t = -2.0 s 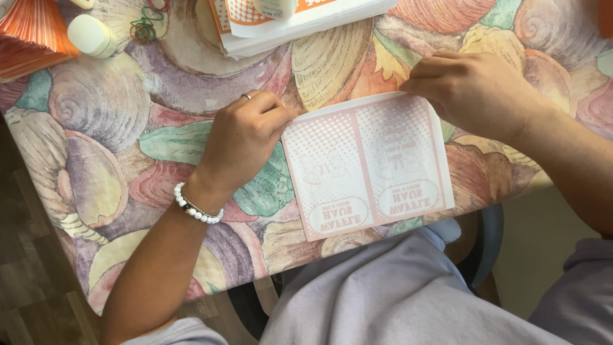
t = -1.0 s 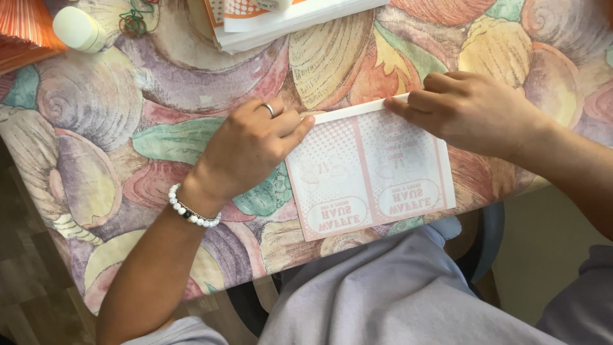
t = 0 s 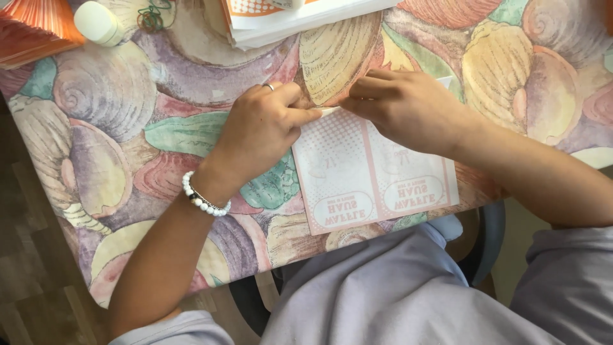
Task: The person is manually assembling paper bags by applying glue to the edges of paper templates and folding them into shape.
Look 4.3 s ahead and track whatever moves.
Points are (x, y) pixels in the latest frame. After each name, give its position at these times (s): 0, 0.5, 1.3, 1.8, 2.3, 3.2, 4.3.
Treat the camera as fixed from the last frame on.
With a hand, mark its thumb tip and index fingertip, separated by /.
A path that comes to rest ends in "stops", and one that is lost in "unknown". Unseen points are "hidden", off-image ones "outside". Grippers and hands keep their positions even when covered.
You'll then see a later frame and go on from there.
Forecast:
left hand: (301, 116)/(320, 114) (290, 104)/(300, 109) (295, 109)/(300, 106) (293, 111)/(298, 109) (298, 110)/(292, 132) (298, 115)/(294, 128) (303, 144)/(319, 108)
right hand: (364, 103)/(343, 103) (363, 93)/(339, 101) (357, 98)/(339, 102) (365, 97)/(341, 101) (362, 117)/(337, 110) (354, 117)/(321, 109) (384, 104)/(379, 114)

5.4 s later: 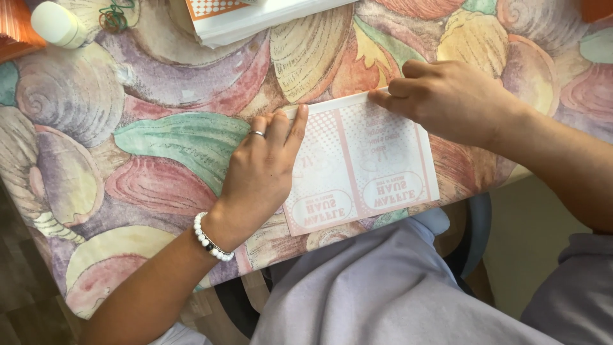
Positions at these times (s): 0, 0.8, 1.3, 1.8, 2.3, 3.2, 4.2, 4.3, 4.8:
left hand: (279, 143)/(303, 106) (289, 136)/(321, 101) (304, 139)/(326, 101) (310, 129)/(321, 102) (312, 134)/(331, 98) (299, 130)/(316, 111) (302, 137)/(310, 111) (302, 136)/(310, 112) (315, 139)/(310, 113)
right hand: (408, 96)/(374, 93) (408, 92)/(356, 89) (405, 97)/(378, 90) (409, 97)/(392, 91) (414, 82)/(401, 72) (354, 115)/(351, 112) (407, 101)/(400, 101) (399, 105)/(385, 104) (411, 101)/(394, 100)

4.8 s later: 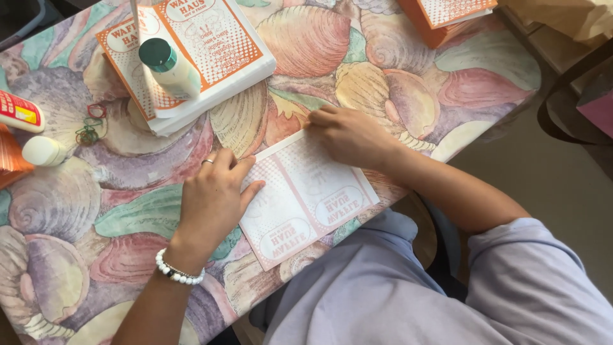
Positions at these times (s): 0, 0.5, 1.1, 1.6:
white Waffle Haus paper bag template: (298, 195) (300, 191) (297, 104) (292, 110)
left hand: (260, 182)/(251, 164) (286, 170)/(280, 149) (263, 145)/(256, 137) (267, 142)/(239, 179)
right hand: (325, 134)/(314, 137) (330, 128)/(319, 127) (344, 122)/(343, 92) (332, 131)/(330, 109)

